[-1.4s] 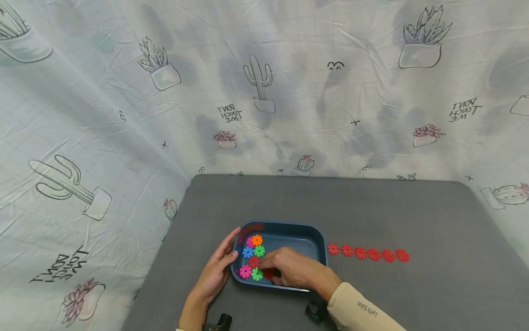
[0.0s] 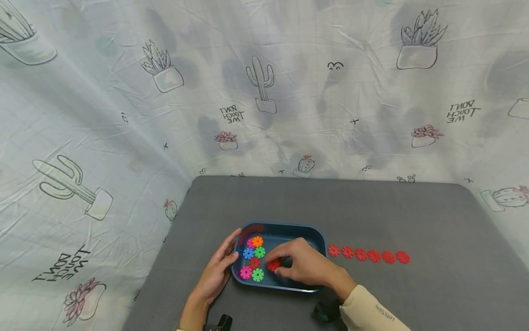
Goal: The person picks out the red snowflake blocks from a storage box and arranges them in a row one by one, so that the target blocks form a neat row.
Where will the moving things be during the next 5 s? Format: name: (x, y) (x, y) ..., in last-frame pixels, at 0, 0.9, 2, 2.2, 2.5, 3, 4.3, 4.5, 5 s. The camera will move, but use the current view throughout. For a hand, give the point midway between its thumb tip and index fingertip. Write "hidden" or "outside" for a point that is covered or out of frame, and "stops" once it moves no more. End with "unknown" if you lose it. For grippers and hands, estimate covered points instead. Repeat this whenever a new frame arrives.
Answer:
red snowflake block: (274, 265) (385, 254) (421, 255) (419, 256) stops
red snowflake block: (255, 263) (255, 263) (255, 263) (255, 263) (255, 263) (255, 263) (255, 263) (255, 263) (266, 261)
right hand: (267, 270) (382, 255) (418, 261) (416, 260) (416, 260) (411, 254) (260, 252) (251, 262) (260, 264)

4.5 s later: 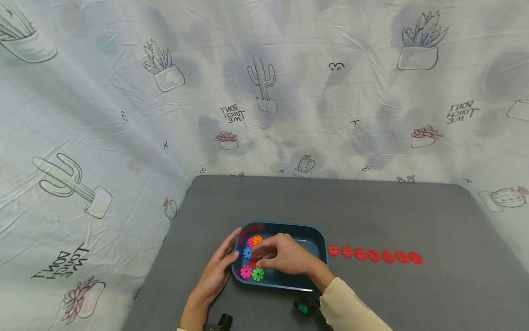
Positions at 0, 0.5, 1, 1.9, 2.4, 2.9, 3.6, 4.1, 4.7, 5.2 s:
red snowflake block: (254, 263) (265, 261) (272, 260) (272, 262) (271, 262) (270, 263) (270, 257) (326, 255) (443, 261) (435, 257)
right hand: (250, 262) (259, 264) (265, 261) (266, 263) (267, 266) (264, 269) (265, 260) (324, 257) (444, 267) (438, 260)

